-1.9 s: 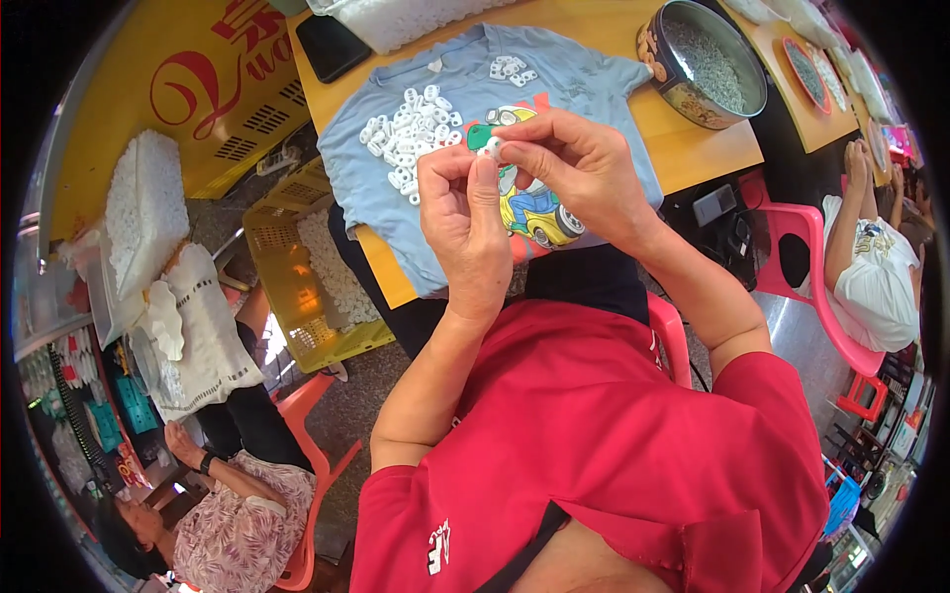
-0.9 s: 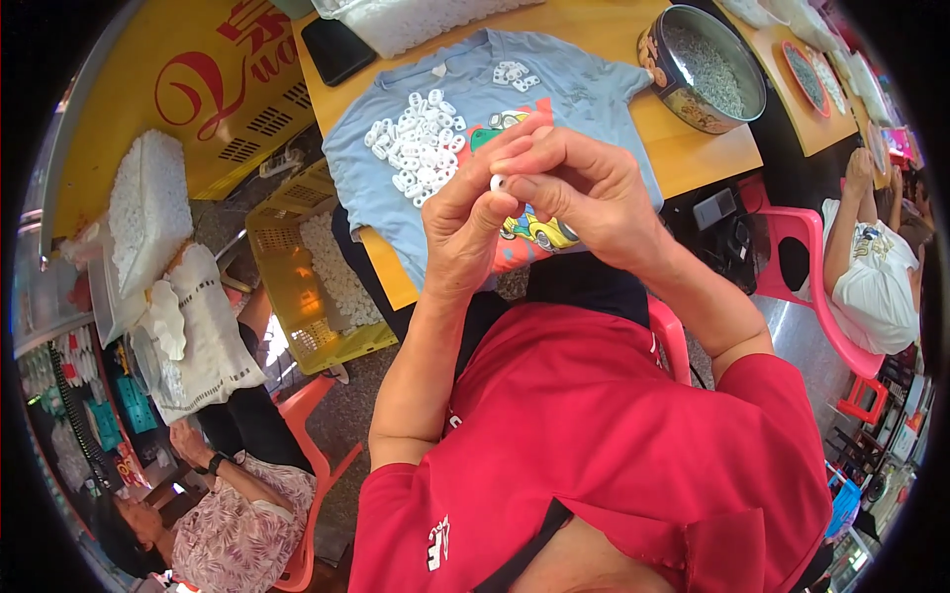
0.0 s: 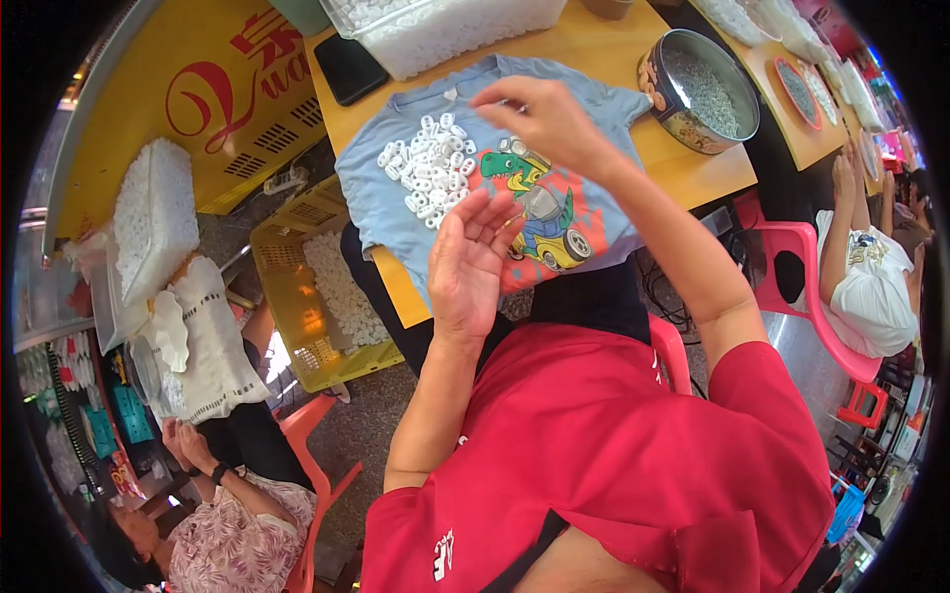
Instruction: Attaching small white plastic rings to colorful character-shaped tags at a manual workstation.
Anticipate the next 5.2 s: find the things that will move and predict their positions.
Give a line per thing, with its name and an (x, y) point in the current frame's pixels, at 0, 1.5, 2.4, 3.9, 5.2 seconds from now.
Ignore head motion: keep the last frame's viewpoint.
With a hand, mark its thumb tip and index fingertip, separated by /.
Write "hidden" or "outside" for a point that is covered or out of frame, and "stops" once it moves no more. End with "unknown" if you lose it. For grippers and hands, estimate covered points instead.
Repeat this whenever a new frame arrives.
small white two-hole plastic insert: hidden (513, 166) (589, 225) (528, 212) (517, 210)
left hand: (447, 218)/(480, 191) (511, 178)/(504, 167) (583, 236)/(591, 225) (518, 217)/(520, 215) (507, 215)/(510, 212)
right hand: (486, 113)/(480, 107) (530, 161)/(518, 169) (602, 230)/(598, 217) (576, 140)/(577, 132) (579, 135)/(583, 127)

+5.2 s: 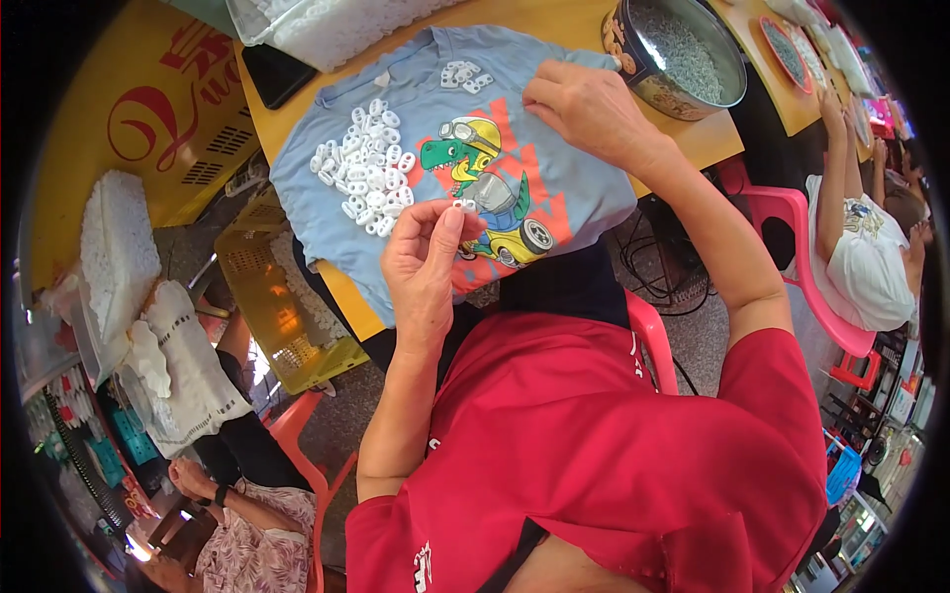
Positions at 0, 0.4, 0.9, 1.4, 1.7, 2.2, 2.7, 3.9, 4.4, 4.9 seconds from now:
small white two-hole plastic insert: (465, 205) (465, 204) (468, 199) (490, 177) (494, 179) (491, 177) (494, 170) (466, 171) stops
tiny metal spring: hidden hidden (544, 88) (502, 173) (501, 170) (497, 169) (499, 167) hidden (479, 173) (475, 174)
left hand: (453, 212)/(457, 206) (454, 212)/(458, 207) (457, 207)/(462, 200) (485, 184)/(481, 177) (492, 188)/(487, 180) (489, 187)/(484, 179) (493, 184)/(488, 177) (460, 182)/(462, 177) stops
right hand: (536, 107)/(541, 98) (538, 103)/(540, 94) (556, 92)/(557, 87) (513, 164)/(492, 151) (511, 166)/(487, 146) (511, 168)/(495, 153) (515, 173)/(496, 156) (485, 155)/(475, 155) (495, 165)/(489, 162) (489, 170)/(483, 167)

